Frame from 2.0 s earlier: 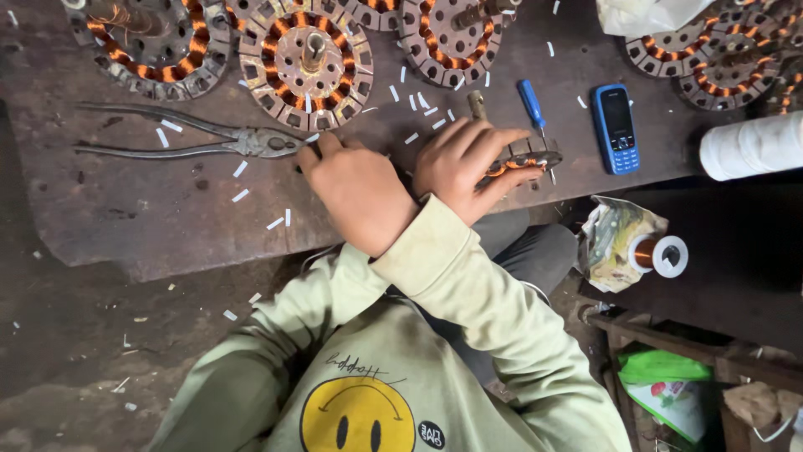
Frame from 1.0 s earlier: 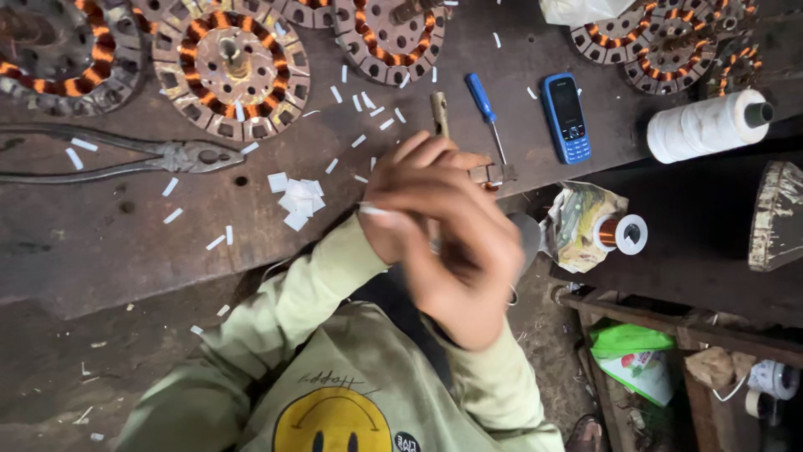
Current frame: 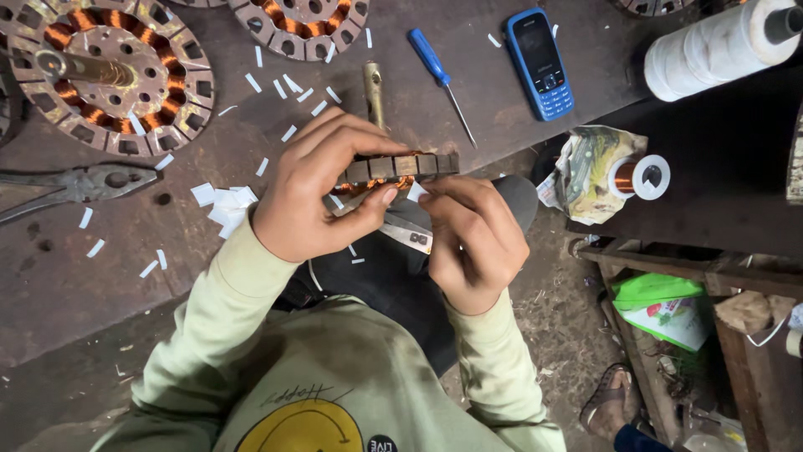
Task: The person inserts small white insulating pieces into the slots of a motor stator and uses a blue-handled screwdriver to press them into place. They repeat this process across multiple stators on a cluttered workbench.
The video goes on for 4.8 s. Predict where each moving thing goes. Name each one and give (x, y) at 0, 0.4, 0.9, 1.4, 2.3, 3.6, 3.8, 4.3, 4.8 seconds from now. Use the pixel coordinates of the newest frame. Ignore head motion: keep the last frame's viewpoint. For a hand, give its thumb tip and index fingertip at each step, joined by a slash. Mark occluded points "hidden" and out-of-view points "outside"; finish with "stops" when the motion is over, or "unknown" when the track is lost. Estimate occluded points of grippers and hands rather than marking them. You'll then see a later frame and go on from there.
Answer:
copper-wound motor stator with shaft: (394, 169) (393, 169) (393, 165) (379, 198) (370, 225) (392, 162) (395, 156) (394, 157) (378, 155)
blue-handled screwdriver: (444, 83) (444, 83) (444, 83) (444, 83) (444, 83) (513, 59) (582, 167) (540, 143) (386, 182)
small white insulating piece: (417, 192) (416, 179) (419, 172) (390, 214) hidden hidden hidden hidden hidden
left hand: (391, 189)/(391, 151) (394, 187)/(395, 148) (393, 201)/(399, 147) (386, 220)/(372, 173) (367, 249)/(371, 196) (400, 189)/(381, 143) (412, 182)/(385, 133) (415, 185)/(388, 136) (392, 172)/(392, 137)
right hand: (434, 203)/(435, 198) (425, 193)/(421, 185) (419, 203)/(413, 172) (378, 236)/(415, 163) (366, 250)/(406, 195) (502, 67)/(516, 71) (566, 167)/(624, 145) (524, 142)/(584, 121) (411, 197)/(412, 152)

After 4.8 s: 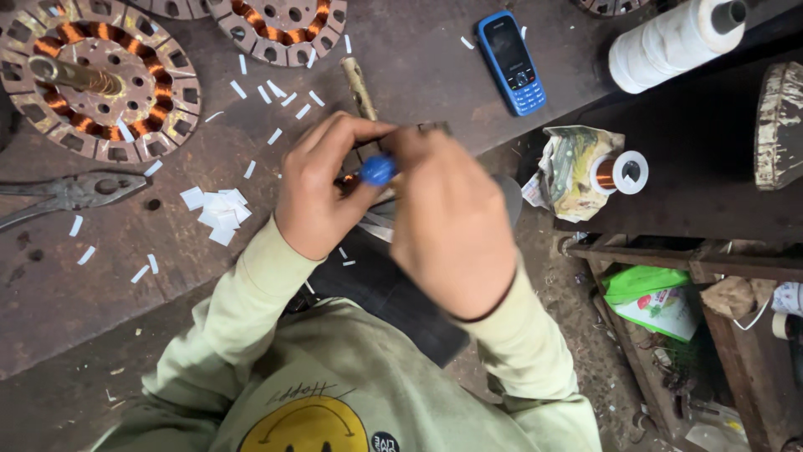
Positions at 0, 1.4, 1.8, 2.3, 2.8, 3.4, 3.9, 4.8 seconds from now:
copper-wound motor stator with shaft: (371, 151) (381, 151) (371, 155) (382, 153) (382, 154) (381, 146) (404, 141) (386, 154)
blue-handled screwdriver: (379, 171) (467, 141) (464, 140) (493, 125) (424, 72) (430, 86) stops
left hand: (385, 167)/(383, 133) (400, 173)/(381, 130) (400, 176)/(376, 138) (404, 169)/(380, 141) (407, 170)/(381, 136) (401, 163)/(376, 134) (237, 201)/(236, 196) (405, 175)/(383, 140)
right hand: (403, 184)/(401, 139) (427, 142)/(473, 124) (427, 151)/(467, 133) (482, 129)/(522, 108) (414, 72)/(436, 43) (209, 239)/(203, 199) (240, 212)/(199, 188) (448, 162)/(463, 144)

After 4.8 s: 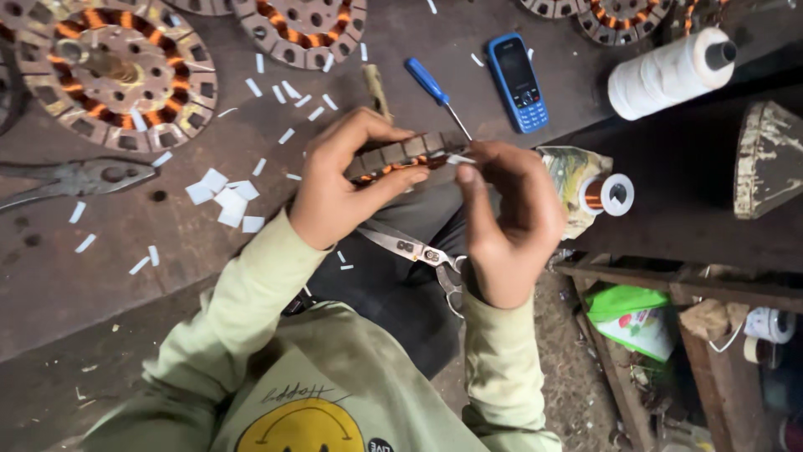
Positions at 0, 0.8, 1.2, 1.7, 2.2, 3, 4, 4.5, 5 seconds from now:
copper-wound motor stator with shaft: (401, 156) (403, 156) (401, 158) (398, 171) (406, 194) (413, 161) (416, 159) (409, 144) (411, 155)
blue-handled screwdriver: (442, 99) (442, 99) (442, 99) (442, 99) (442, 99) (536, 93) (509, 190) (562, 220) (513, 144)
small white insulating piece: (459, 159) (423, 164) (420, 172) (417, 180) hidden hidden hidden hidden hidden
left hand: (418, 177)/(400, 142) (415, 176)/(401, 142) (408, 176)/(401, 139) (417, 193)/(399, 153) (412, 210)/(404, 172) (429, 184)/(406, 148) (419, 175)/(402, 145) (428, 164)/(391, 124) (433, 186)/(399, 139)
right hand: (462, 165)/(478, 149) (444, 190)/(435, 168) (426, 202)/(417, 177) (401, 218)/(440, 137) (406, 206)/(438, 165) (524, 110)/(555, 88) (486, 186)/(521, 167) (650, 253)/(622, 177) (561, 138)/(520, 117)

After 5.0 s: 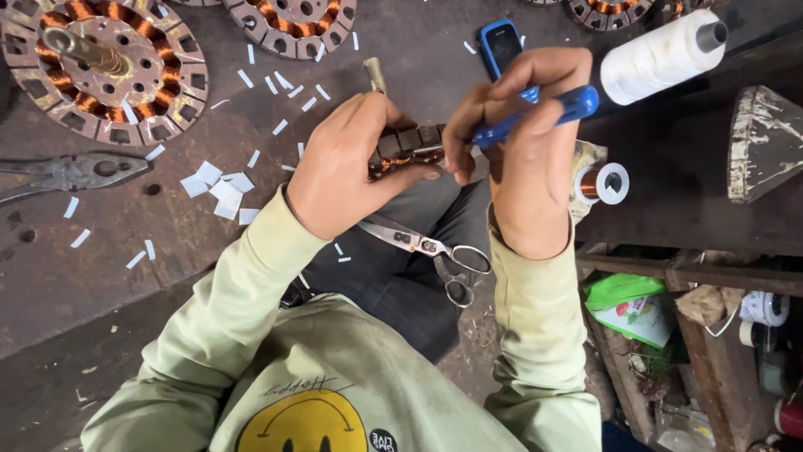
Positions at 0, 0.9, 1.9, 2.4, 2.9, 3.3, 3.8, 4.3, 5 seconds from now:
copper-wound motor stator with shaft: (406, 146) (401, 145) (408, 146) (399, 165) (402, 129) (393, 130) (389, 109) (403, 114) (415, 120)
blue-handled screwdriver: (508, 129) (507, 155) (525, 196) (435, 48) (412, 61) stops
left hand: (429, 176)/(394, 129) (422, 167)/(390, 136) (428, 170)/(396, 139) (421, 183)/(384, 157) (426, 150)/(391, 114) (422, 134)/(391, 97) (414, 131)/(373, 95) (427, 135)/(388, 95) (438, 142)/(399, 107)
right hand: (556, 118)/(514, 101) (508, 144)/(507, 151) (556, 178)/(542, 167) (419, 64)/(441, 54) outside (196, 187)/(166, 161) (208, 173)/(165, 137) (201, 155)/(178, 124) (195, 164)/(172, 137)

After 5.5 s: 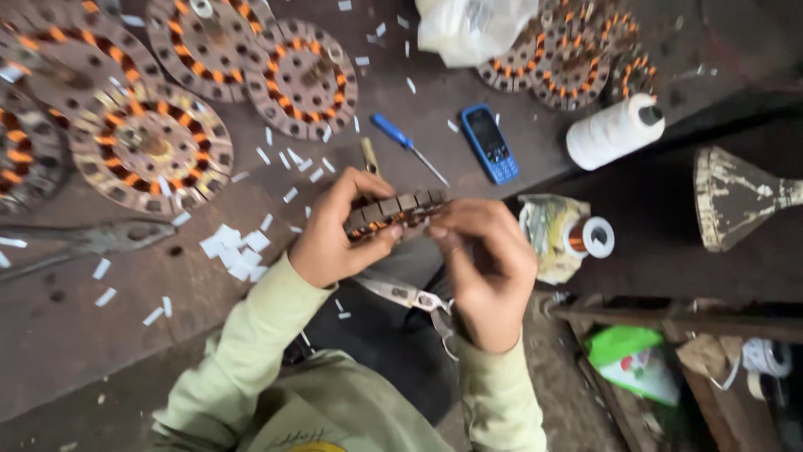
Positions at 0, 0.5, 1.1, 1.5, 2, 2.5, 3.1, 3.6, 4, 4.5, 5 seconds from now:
copper-wound motor stator with shaft: (393, 212) (397, 221) (395, 222) (396, 222) (398, 219) (401, 218) (402, 218) (402, 223) (406, 247) (405, 231) (396, 215)
left hand: (396, 231)/(382, 194) (390, 239)/(384, 206) (394, 239)/(386, 207) (398, 238)/(388, 210) (408, 236)/(405, 203) (411, 233)/(407, 203) (409, 234)/(406, 206) (418, 236)/(398, 203) (411, 258)/(397, 226) (411, 248)/(393, 214) (392, 233)/(379, 204)
right hand: (438, 232)/(438, 223) (432, 242)/(430, 232) (432, 243)/(424, 236) (437, 235)/(435, 235) (440, 236)/(430, 224) (441, 237)/(428, 219) (434, 232)/(423, 219) (422, 249)/(429, 192) (415, 268)/(429, 226) (410, 263)/(434, 215) (441, 201)/(432, 183)

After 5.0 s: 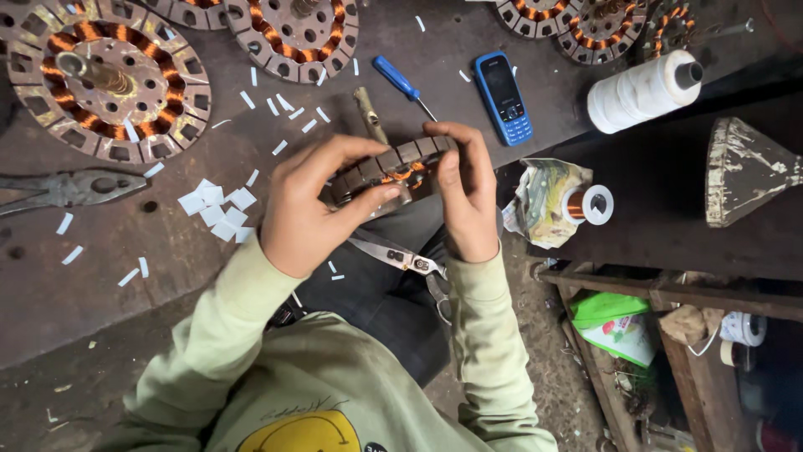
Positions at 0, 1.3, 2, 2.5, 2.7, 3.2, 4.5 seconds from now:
copper-wound motor stator with shaft: (393, 169) (416, 166) (418, 165) (421, 166) (421, 169) (408, 163) (406, 165)
left hand: (387, 190)/(374, 155) (420, 193)/(423, 147) (411, 186)/(424, 146) (422, 190)/(428, 147) (428, 191)/(426, 148) (401, 183)/(403, 148) (427, 179)/(407, 144)
right hand: (444, 156)/(435, 134) (441, 171)/(454, 163) (427, 182)/(445, 171) (438, 190)/(453, 178) (429, 200)/(440, 183) (441, 185)/(456, 173) (274, 219)/(240, 191)

